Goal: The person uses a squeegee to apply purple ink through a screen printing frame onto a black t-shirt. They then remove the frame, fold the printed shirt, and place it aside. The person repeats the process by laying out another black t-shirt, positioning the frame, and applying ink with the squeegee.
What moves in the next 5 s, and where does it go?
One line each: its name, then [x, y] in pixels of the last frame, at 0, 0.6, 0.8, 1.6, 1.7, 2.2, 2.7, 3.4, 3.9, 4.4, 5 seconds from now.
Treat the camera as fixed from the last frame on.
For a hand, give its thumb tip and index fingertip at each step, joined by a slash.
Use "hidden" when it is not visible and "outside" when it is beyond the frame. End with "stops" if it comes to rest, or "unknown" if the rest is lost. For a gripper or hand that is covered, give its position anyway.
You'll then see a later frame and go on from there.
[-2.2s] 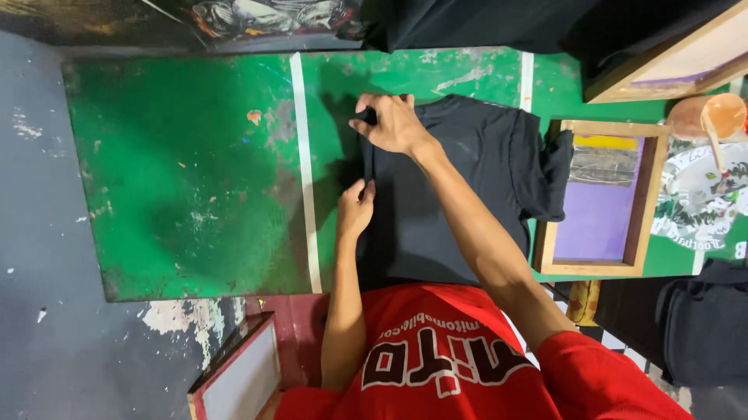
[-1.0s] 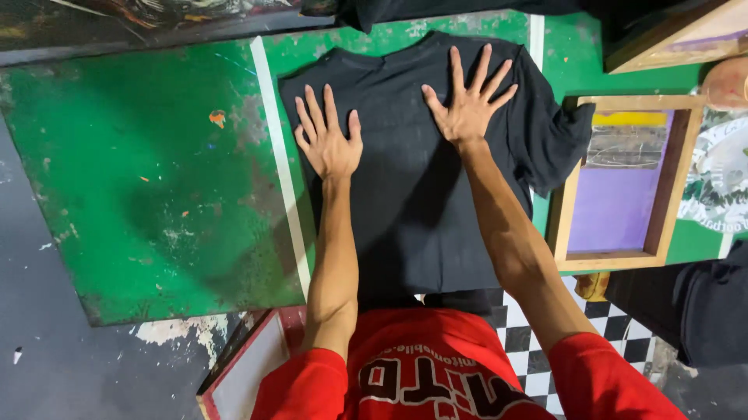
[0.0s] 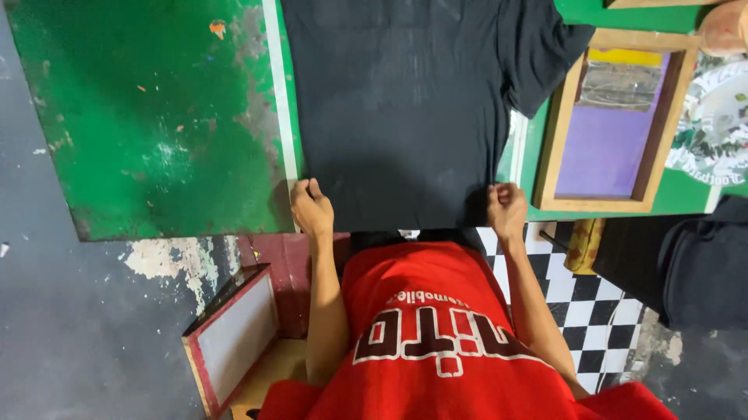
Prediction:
black t-shirt: [403, 99] [407, 97] [410, 90] [424, 90] [426, 93] [433, 101] [438, 102] [425, 100] [410, 112] [398, 91] [397, 90]
left hand: [313, 179]/[311, 182] [316, 195]/[315, 193] [318, 194]/[307, 184] [566, 49]/[558, 14] [555, 46]/[551, 37] outside outside outside outside [362, 42]/[356, 15] [380, 38]/[354, 3]
right hand: [490, 185]/[495, 188] [491, 193]/[494, 196] [489, 202]/[505, 192] [487, 187]/[493, 192] [487, 189]/[495, 191] [490, 192]/[501, 192] [484, 194]/[491, 196] [484, 204]/[477, 211] [474, 215]/[474, 234] [465, 152]/[478, 141] [438, 57]/[477, 22]

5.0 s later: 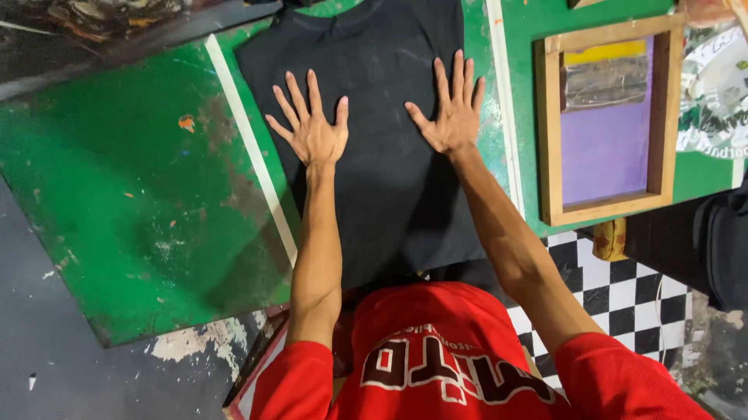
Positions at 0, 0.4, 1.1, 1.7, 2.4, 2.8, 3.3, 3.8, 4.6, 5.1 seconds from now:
wooden frame with purple screen: [608, 120] [608, 120] [608, 120] [608, 120] [608, 120] [608, 120] [608, 120] [599, 121] [497, 152] [383, 160]
left hand: [343, 99]/[309, 71] [342, 126]/[315, 100] [376, 207]/[347, 184] [376, 202]/[348, 180] [371, 130]/[346, 100] [415, 155]/[421, 145] [556, 166]/[550, 153] [563, 142]/[542, 133] [457, 183]/[432, 174] [341, 187]/[321, 176]
right hand: [407, 103]/[438, 59] [408, 134]/[436, 90] [427, 212]/[450, 170] [421, 203]/[446, 163] [388, 132]/[410, 82] [453, 144]/[457, 132] [678, 149]/[691, 145] [658, 145]/[690, 110] [569, 173]/[582, 140] [443, 179]/[457, 148]

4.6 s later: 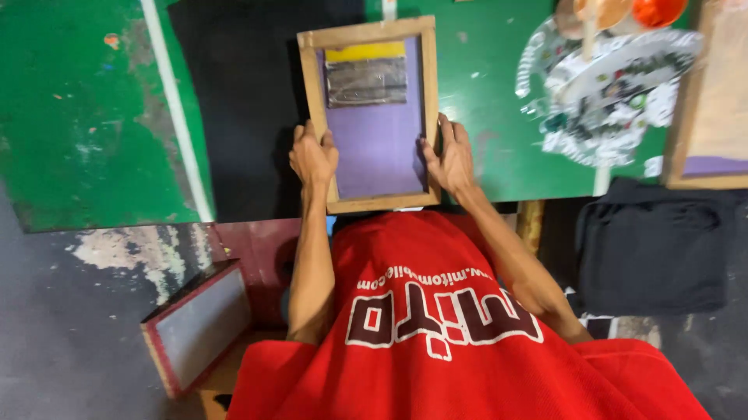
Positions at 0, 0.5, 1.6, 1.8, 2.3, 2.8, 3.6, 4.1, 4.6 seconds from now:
wooden frame with purple screen: [370, 114] [273, 105] [269, 102] [261, 100] [264, 90] [265, 99] [265, 102] [264, 101] [262, 97]
squeegee with yellow blade: [366, 73] [366, 73] [366, 73] [269, 64] [270, 63] [275, 75] [278, 71] [277, 83] [276, 141]
left hand: [328, 133]/[311, 123] [235, 120]/[222, 108] [241, 123]/[210, 90] [251, 114]/[264, 60] [265, 80]/[272, 43] [276, 89]/[275, 53] [272, 81]/[278, 50] [274, 94]/[277, 66] [271, 152]/[279, 122]
right hand: [423, 142]/[440, 116] [321, 130]/[337, 104] [314, 125]/[333, 100] [318, 117]/[320, 96] stops

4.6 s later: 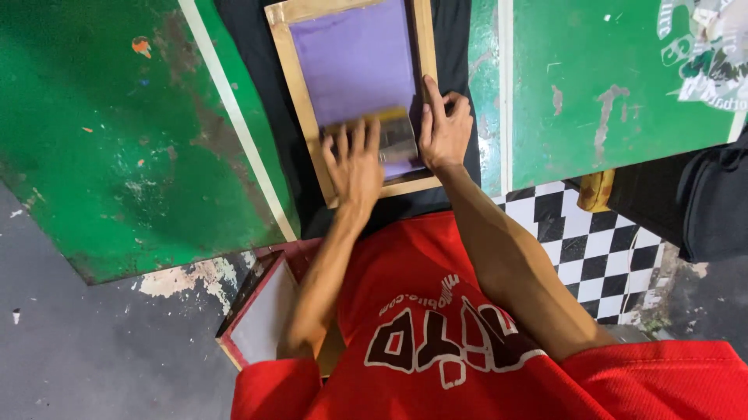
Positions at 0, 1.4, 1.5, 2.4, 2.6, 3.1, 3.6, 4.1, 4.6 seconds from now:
squeegee with yellow blade: [368, 142] [354, 58] [353, 46] [365, 123] [357, 51] [367, 113] [365, 85] [360, 53] [361, 70]
left hand: [366, 156]/[375, 120] [353, 89]/[362, 38] [350, 64]/[361, 24] [361, 147]/[371, 104] [348, 70]/[362, 32] [362, 127]/[373, 94] [359, 107]/[370, 66] [358, 113]/[364, 34] [384, 212]/[367, 181]
right hand: [430, 107]/[430, 78] [429, 109]/[430, 81] [429, 109]/[430, 82] [428, 112]/[428, 84] [429, 111]/[429, 83] [427, 112]/[428, 83] [427, 113]/[427, 85] [429, 112]/[429, 86] [407, 190]/[420, 139]

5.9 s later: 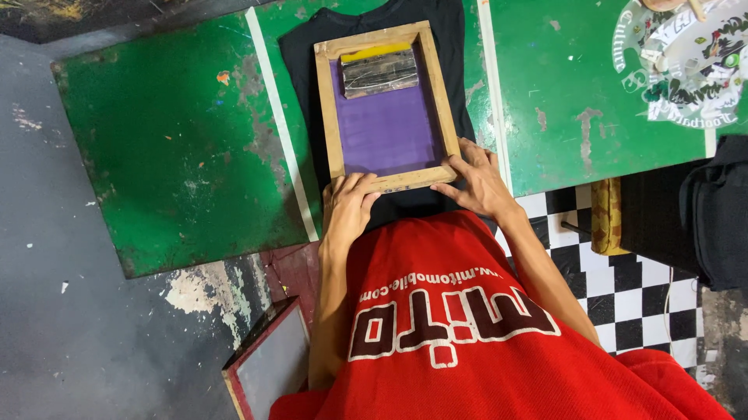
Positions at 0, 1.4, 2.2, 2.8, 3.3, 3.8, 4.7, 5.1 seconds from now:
squeegee with yellow blade: [379, 70] [376, 67] [386, 160] [371, 63] [385, 165] [374, 65] [374, 71] [375, 96]
left hand: [378, 194]/[375, 177] [365, 106]/[387, 62] [389, 186]/[394, 159] [369, 90]/[381, 58] [384, 195]/[394, 162] [376, 93]/[383, 56] [374, 105]/[381, 65] [378, 123]/[385, 88]
right hand: [434, 189]/[446, 167] [427, 120]/[434, 100] stops

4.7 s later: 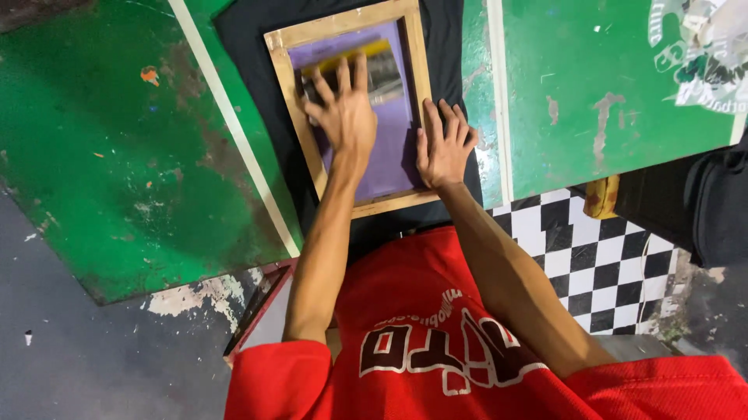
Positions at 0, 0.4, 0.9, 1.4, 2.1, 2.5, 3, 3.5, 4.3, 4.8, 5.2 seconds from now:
wooden frame with purple screen: [354, 108] [354, 110] [354, 110] [356, 111] [356, 112] [357, 116] [363, 115] [365, 122] [367, 134] [367, 129] [364, 120]
squeegee with yellow blade: [352, 76] [356, 105] [364, 137] [356, 99] [350, 69] [350, 76] [356, 82] stops
left hand: [355, 105]/[360, 56] [360, 124]/[367, 83] [368, 152]/[373, 118] [363, 104]/[363, 77] [356, 79]/[357, 51] [344, 120]/[360, 64] [384, 216]/[361, 184] [371, 219]/[360, 205] [369, 230]/[358, 211] [370, 227]/[358, 209] [369, 220]/[363, 204]
right hand: [418, 130]/[427, 100] [419, 130]/[426, 101] [418, 133]/[426, 103] [420, 132]/[428, 104] [419, 133]/[427, 105] [420, 134]/[429, 106] [419, 162]/[431, 130] [426, 214]/[435, 196] [436, 225]/[441, 206] [433, 223]/[440, 205] [427, 209]/[435, 194]

